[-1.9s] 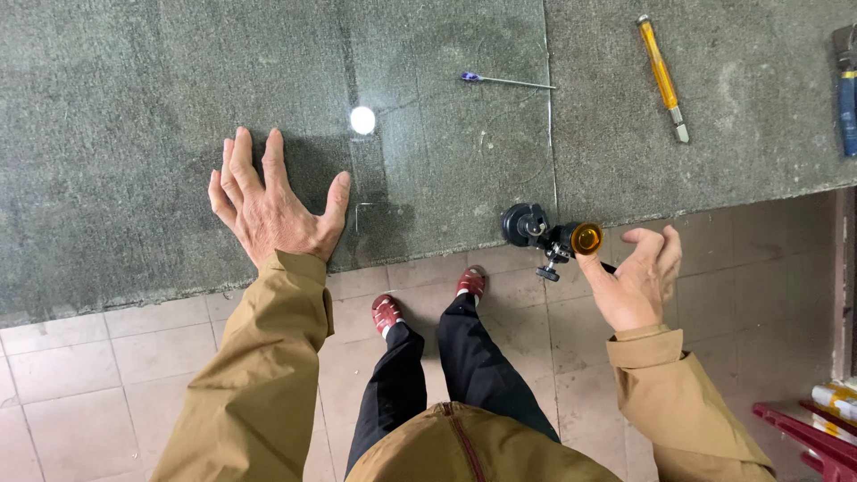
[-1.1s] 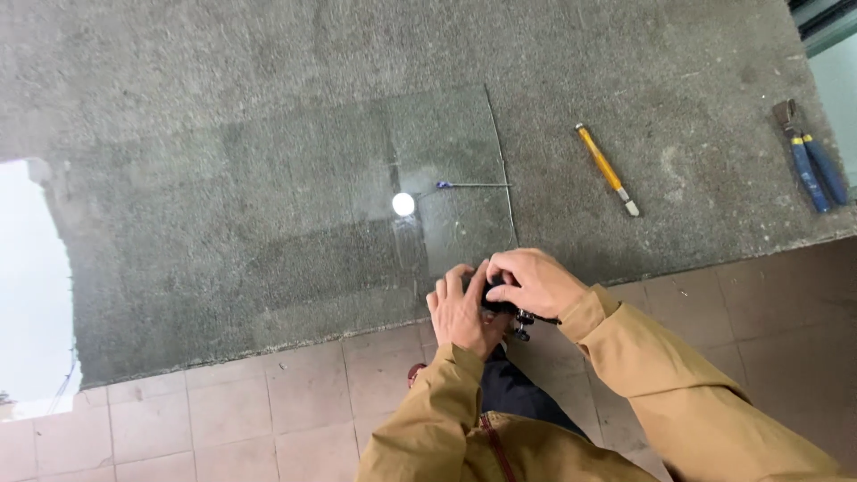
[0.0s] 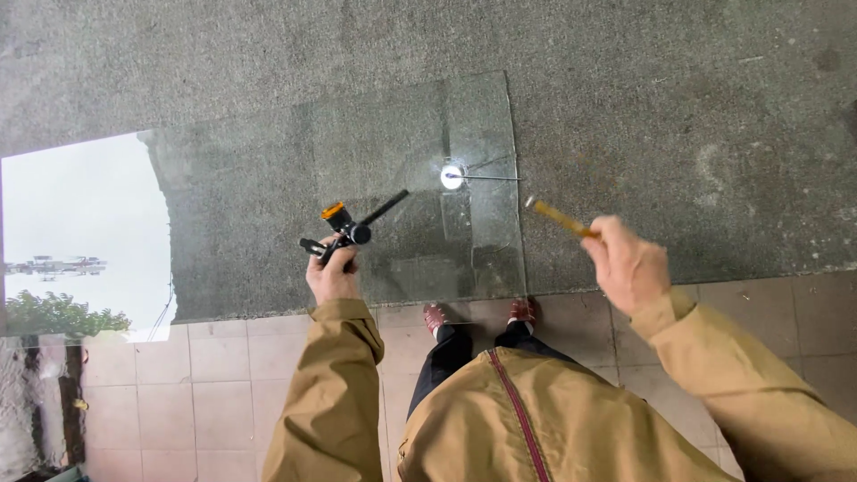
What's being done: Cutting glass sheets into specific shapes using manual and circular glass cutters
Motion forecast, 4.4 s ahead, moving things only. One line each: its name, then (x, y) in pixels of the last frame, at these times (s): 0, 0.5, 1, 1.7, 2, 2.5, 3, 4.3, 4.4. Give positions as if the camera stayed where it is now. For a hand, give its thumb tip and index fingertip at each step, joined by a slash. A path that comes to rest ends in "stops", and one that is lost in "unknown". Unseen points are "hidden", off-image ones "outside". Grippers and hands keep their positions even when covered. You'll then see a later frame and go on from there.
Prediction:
black circular glass cutter with orange cap: (345, 233) (312, 216) (297, 202) (298, 184) stops
yellow pen-style glass cutter: (576, 228) (526, 304) (568, 299) (485, 157) (394, 170) (484, 259) (574, 182) (475, 32) (468, 33)
large clear glass sheet: (268, 214) (268, 214) (268, 214) (268, 214) (268, 214) (270, 223) (293, 187) stops
thin needle with purple hub: (482, 178) (482, 178) (482, 178) (482, 178) (385, 176) (344, 145) stops
left hand: (355, 246)/(341, 242) (320, 226)/(305, 224) (306, 216)/(283, 222) (288, 250)/(233, 239) (246, 330)/(268, 333) (264, 315)/(284, 326) (361, 241)/(346, 226) (392, 177)/(352, 135) (392, 179)/(353, 136)
right hand: (587, 239)/(593, 237) (532, 317)/(539, 309) (559, 309)/(571, 309) (487, 177)/(495, 172) (389, 185)/(406, 180) (473, 272)/(474, 281) (546, 179)/(545, 175) (451, 33)/(454, 32) (446, 37)/(445, 33)

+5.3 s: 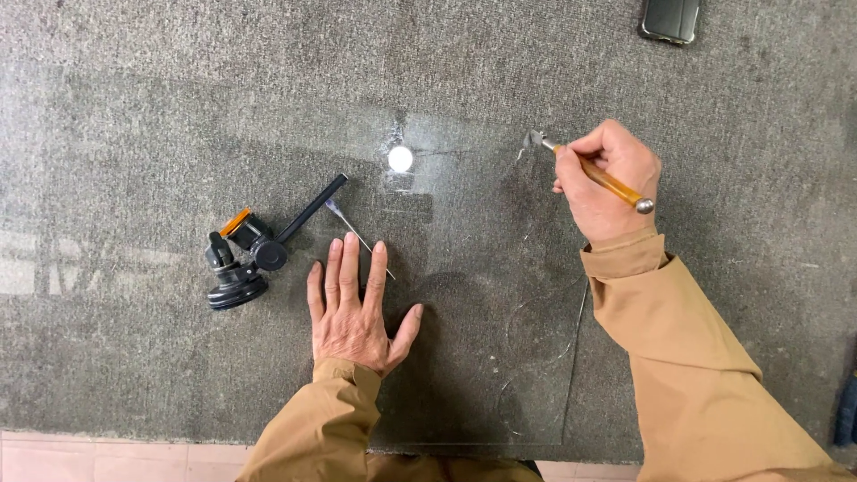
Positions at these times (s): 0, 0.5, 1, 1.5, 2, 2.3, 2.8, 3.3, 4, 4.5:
yellow pen-style glass cutter: (593, 171) (585, 171) (580, 185) (577, 212) (576, 249) (570, 272) (565, 299) (561, 323) (551, 374) (545, 402)
right hand: (567, 151)/(572, 153) (561, 150)/(563, 157) (555, 164)/(562, 177) (552, 191)/(559, 200) (553, 226)/(559, 239) (551, 246)/(555, 260) (545, 271)/(551, 287) (541, 296)/(544, 311) (535, 344)/(539, 360) (528, 369)/(535, 387)

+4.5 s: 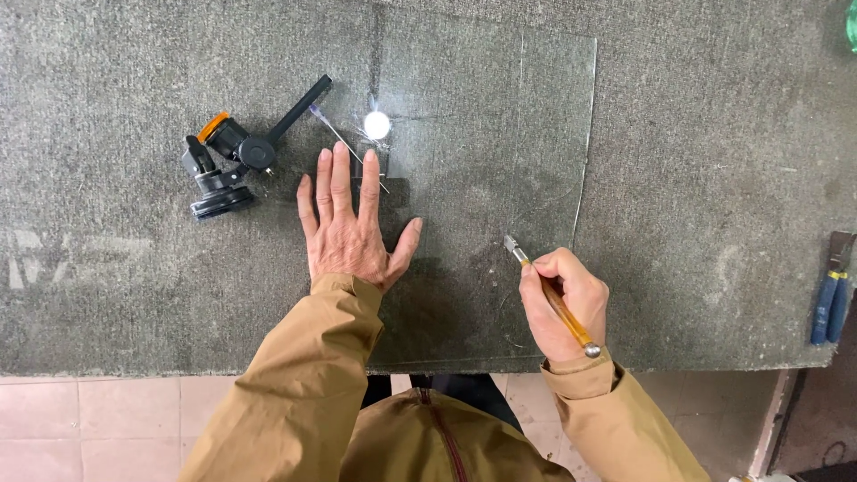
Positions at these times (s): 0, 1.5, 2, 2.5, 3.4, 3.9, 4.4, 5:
yellow pen-style glass cutter: (552, 296) (509, 461) (500, 438) (488, 409) (489, 377) (489, 384) (482, 390) (593, 280)
large clear glass sheet: (248, 177) (248, 177) (254, 161) (294, 211) (204, 183) (211, 178) (207, 169) (198, 212)
left hand: (416, 223)/(371, 154) (463, 138)/(441, 61) (478, 49)/(454, 17) (530, 139)/(503, 112) (385, 340)/(410, 354) (382, 341)/(409, 359) (382, 340)/(407, 362) (389, 364)/(409, 397)
right hand: (533, 267)/(541, 283) (504, 458)/(503, 460) unknown

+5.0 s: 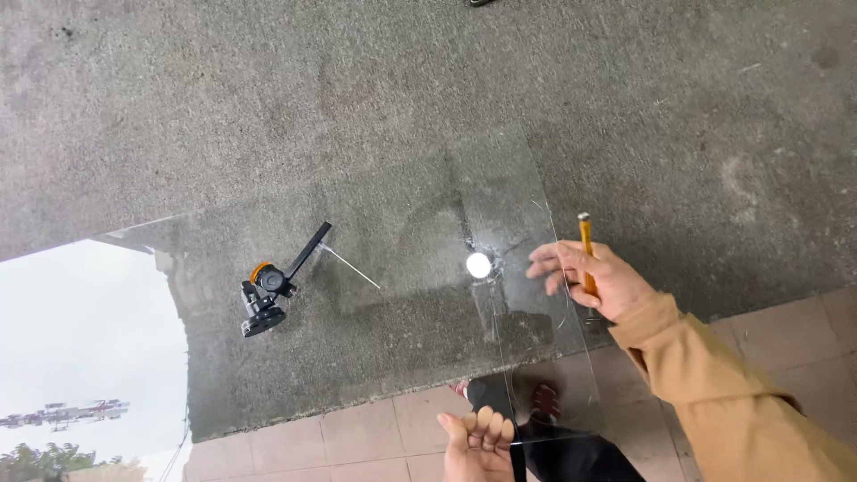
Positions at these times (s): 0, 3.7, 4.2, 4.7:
yellow pen-style glass cutter: (588, 261) (525, 196) (522, 205) (529, 191)
large clear glass sheet: (274, 328) (290, 281) (267, 330) (245, 340)
right hand: (561, 256)/(538, 262) (485, 172)/(467, 172) (486, 186)/(469, 187) (554, 162)/(529, 186)

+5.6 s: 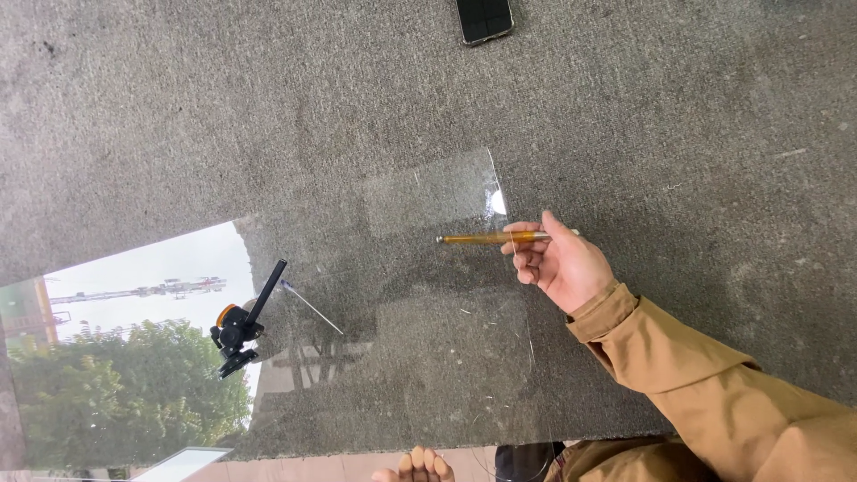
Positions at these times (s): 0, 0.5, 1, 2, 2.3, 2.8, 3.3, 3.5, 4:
yellow pen-style glass cutter: (506, 237) (497, 224) (507, 251) (504, 268) (504, 256) (549, 296) (523, 314) (528, 317) (729, 288)
large clear glass sheet: (261, 348) (260, 347) (259, 345) (264, 340) (263, 340) (258, 344) (254, 345) (227, 349) (219, 357)
narrow clear glass strip: hidden hidden hidden hidden hidden hidden hidden (493, 305) (681, 247)
left hand: (377, 471)/(411, 481) (386, 464)/(412, 471) (379, 471)/(410, 453) (376, 468)/(409, 478) (379, 466)/(409, 477) (378, 474)/(409, 457) (380, 467)/(410, 445) (379, 468)/(414, 450) (409, 458)/(436, 479)
right hand: (546, 213)/(508, 230) (540, 197)/(502, 213) (549, 223)/(510, 244) (545, 242)/(508, 261) (547, 231)/(510, 250) (497, 257)/(487, 255) (477, 292)/(459, 284) (489, 288)/(471, 283) (658, 228)/(656, 233)

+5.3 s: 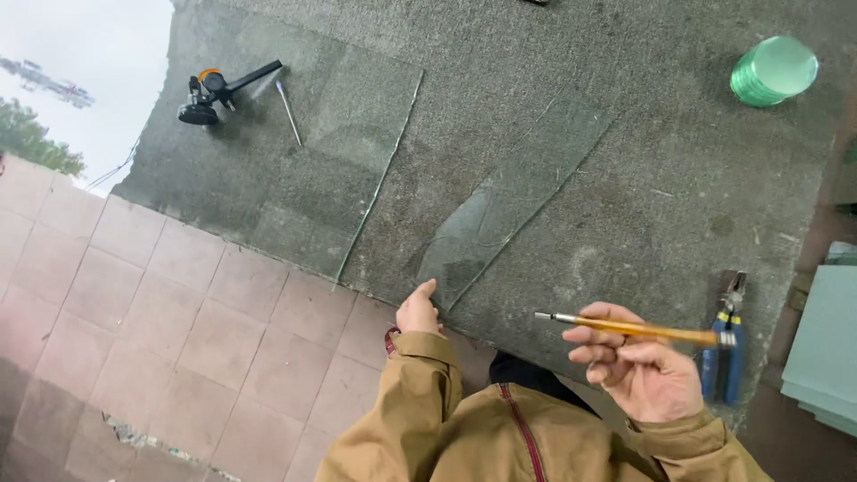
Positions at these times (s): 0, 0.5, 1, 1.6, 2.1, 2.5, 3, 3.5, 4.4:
yellow pen-style glass cutter: (636, 329) (626, 260) (546, 283) (524, 301) (521, 310) (537, 323) (486, 294) (478, 290) (523, 283)
narrow clear glass strip: (512, 204) (504, 210) (503, 226) (499, 224) (499, 227) (500, 226) (496, 234) (490, 236) (488, 251)
left hand: (431, 281)/(431, 294) (435, 291)/(433, 297) (446, 324)/(447, 331) (455, 322)/(457, 326) (455, 323)/(457, 327) (456, 321)/(459, 325) (457, 325)/(461, 329) (457, 321)/(459, 322) (454, 336)/(457, 336)
right hand: (619, 352)/(585, 312) (595, 269)/(589, 258) (518, 291)/(514, 286) (500, 307)/(495, 302) (495, 313)/(504, 312) (512, 318)/(529, 327) (461, 298)/(467, 296) (455, 294)/(462, 291) (534, 282)/(490, 253)

